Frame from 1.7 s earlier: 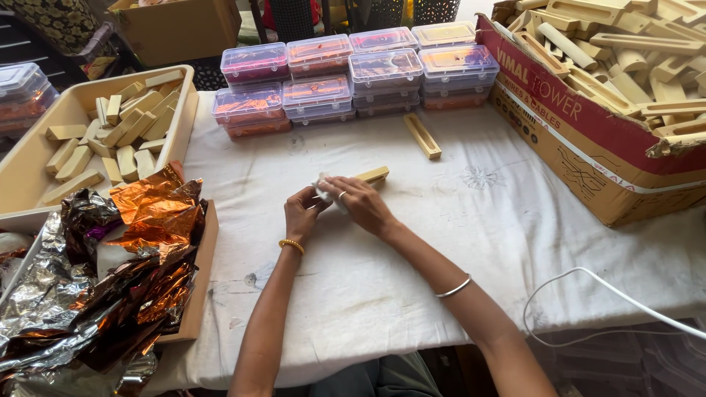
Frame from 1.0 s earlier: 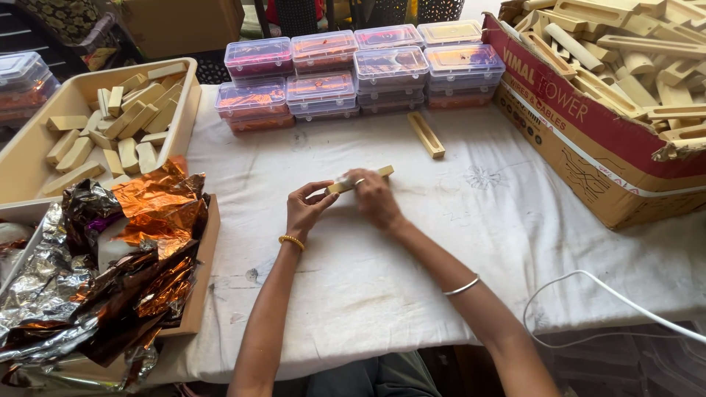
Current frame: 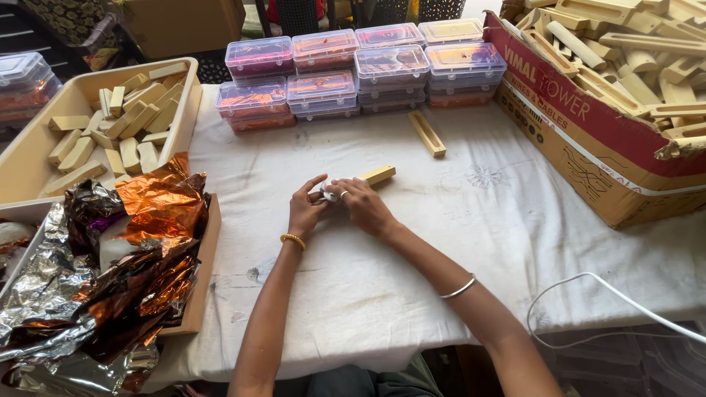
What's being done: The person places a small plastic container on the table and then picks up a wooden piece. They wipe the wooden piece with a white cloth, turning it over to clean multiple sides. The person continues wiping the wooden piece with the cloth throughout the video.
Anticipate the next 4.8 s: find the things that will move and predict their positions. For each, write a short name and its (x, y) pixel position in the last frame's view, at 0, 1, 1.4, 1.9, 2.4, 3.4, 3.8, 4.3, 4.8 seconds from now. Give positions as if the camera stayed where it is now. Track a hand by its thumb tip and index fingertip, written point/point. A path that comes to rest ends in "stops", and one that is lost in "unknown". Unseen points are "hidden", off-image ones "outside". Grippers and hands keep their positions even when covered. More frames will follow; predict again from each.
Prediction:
small white cloth: (330, 192) (343, 185) (379, 172) (340, 190) (382, 171) (333, 191) (379, 167) (354, 179) (341, 180)
right hand: (345, 192)/(332, 182) (352, 186)/(337, 177) (380, 171)/(374, 165) (348, 190)/(335, 180) (388, 171)/(377, 163) (339, 194)/(336, 187) (382, 170)/(376, 168) (362, 184)/(359, 181) (350, 191)/(344, 184)

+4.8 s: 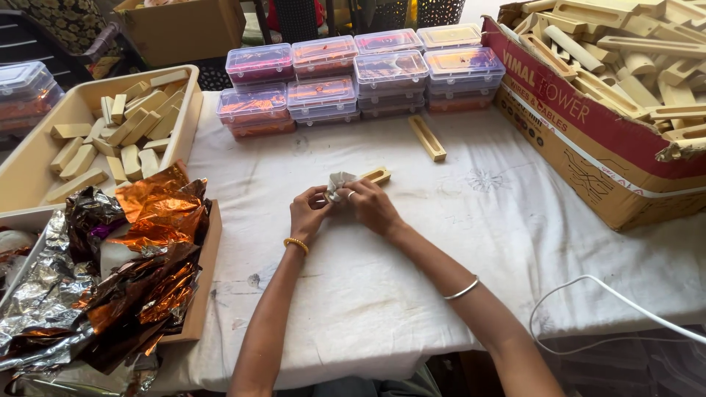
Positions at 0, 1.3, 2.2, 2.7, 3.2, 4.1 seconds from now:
small white cloth: (340, 185) (382, 180) (364, 182) (385, 183) (324, 194) (345, 184)
right hand: (349, 196)/(343, 189) (389, 177)/(376, 168) (372, 179)/(360, 170) (385, 173)/(386, 170) (331, 206)/(318, 190) (347, 198)/(337, 175)

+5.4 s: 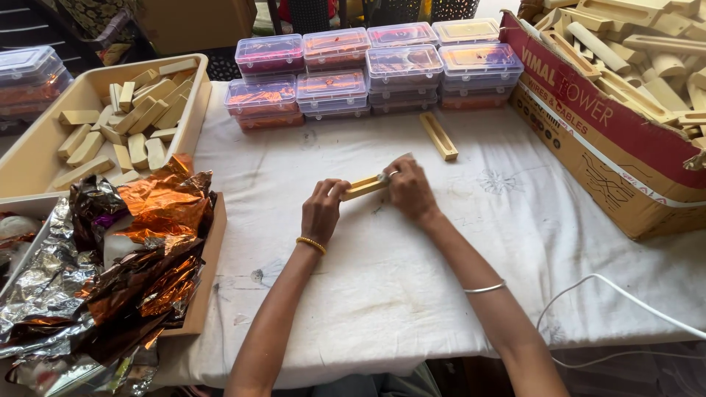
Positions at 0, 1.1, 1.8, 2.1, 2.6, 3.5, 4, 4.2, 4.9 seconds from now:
small white cloth: (388, 173) (351, 189) (352, 189) (394, 164) (374, 183) (389, 175) (338, 183) (371, 185) (369, 187)
left hand: (339, 193)/(347, 184) (346, 199)/(341, 173) (346, 197)/(340, 171) (347, 199)/(341, 174) (348, 199)/(342, 174) (348, 200)/(340, 173) (342, 194)/(329, 168) (348, 200)/(336, 170) (346, 200)/(337, 180)
right hand: (390, 176)/(387, 171) (357, 198)/(352, 189) (358, 189)/(348, 188) (392, 173)/(383, 171) (380, 181)/(369, 178) (391, 176)/(383, 156) (350, 194)/(334, 182) (370, 188)/(362, 166) (372, 186)/(359, 170)

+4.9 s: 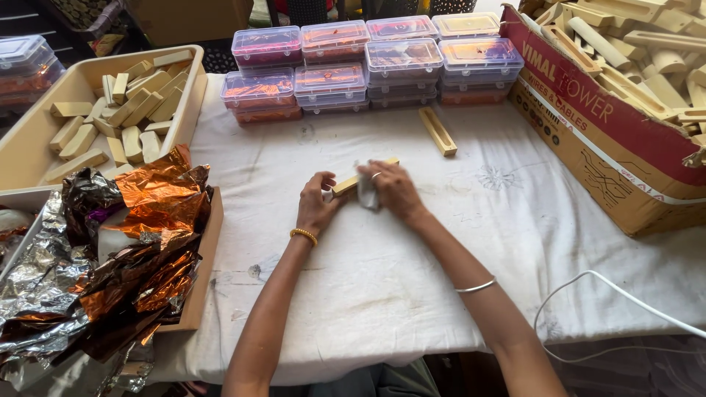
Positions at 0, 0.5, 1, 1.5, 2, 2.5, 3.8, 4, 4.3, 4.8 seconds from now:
small white cloth: (367, 185) (351, 185) (398, 179) (350, 191) (365, 184) (394, 176) (366, 193) (377, 185) (374, 188) (413, 161)
left hand: (344, 198)/(335, 178) (339, 185)/(338, 179) (349, 196)/(329, 167) (334, 178)/(333, 170) (352, 199)/(343, 164) (336, 192)/(341, 172) (333, 193)/(350, 168) (325, 199)/(346, 172) (337, 204)/(356, 179) (348, 187)/(344, 185)
right hand: (370, 185)/(358, 169) (358, 181)/(349, 173) (399, 168)/(391, 160) (360, 185)/(345, 171) (367, 185)/(361, 170) (400, 171)/(391, 158) (365, 188)/(359, 176) (379, 179)/(370, 167) (378, 184)/(368, 169) (424, 160)/(422, 145)

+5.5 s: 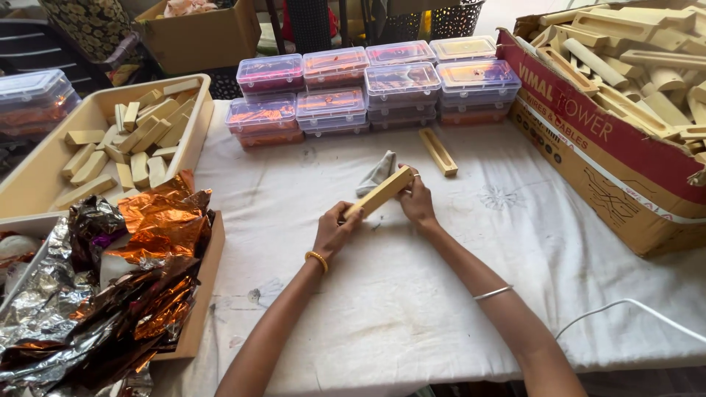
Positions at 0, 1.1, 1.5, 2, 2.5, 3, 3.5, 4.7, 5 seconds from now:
grooved rectangular wooden piece: (378, 194) (366, 203) (365, 204) (368, 210) (365, 210) (371, 217) (358, 210) (365, 214) (366, 215)
small white cloth: (377, 173) (381, 178) (375, 183) (380, 188) (386, 192) (392, 194) (378, 181) (388, 194) (391, 194)
left hand: (362, 210)/(359, 209) (358, 207)/(362, 209) (357, 207)/(364, 208) (364, 214)/(366, 205) (354, 209)/(359, 208) (376, 227)/(367, 208) (365, 217)/(359, 205) (364, 222)/(362, 202) (368, 223)/(364, 204)
right hand: (402, 183)/(401, 163) (394, 177)/(407, 168) (381, 187)/(383, 169) (392, 180)/(393, 164) (395, 175)/(395, 179) (400, 175)/(398, 184) (381, 191)/(379, 174) (395, 176)/(390, 185) (401, 171)/(400, 196)

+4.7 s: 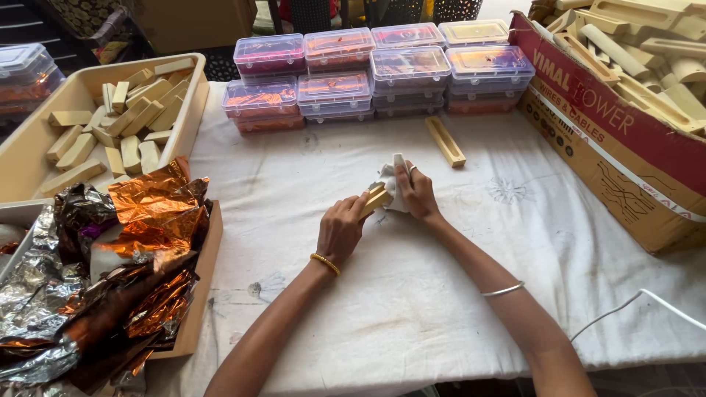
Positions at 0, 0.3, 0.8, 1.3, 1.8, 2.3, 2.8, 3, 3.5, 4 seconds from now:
small white cloth: (393, 183) (395, 183) (384, 181) (418, 165) (356, 202) (387, 186) (378, 188) (372, 192) (403, 195) (377, 195)
left hand: (368, 211)/(366, 191) (372, 213)/(368, 193) (371, 213)/(358, 193) (370, 214)/(356, 199) (361, 211)/(347, 190) (366, 213)/(350, 190) (367, 213)/(347, 186) stops
right hand: (400, 164)/(395, 173) (406, 159)/(404, 185) (384, 177)/(387, 168) (429, 144)/(433, 139) (363, 211)/(358, 202) (389, 183)/(383, 176) (381, 189)/(380, 181) (366, 194)/(376, 182) (399, 181)/(397, 168) (372, 193)/(381, 182)

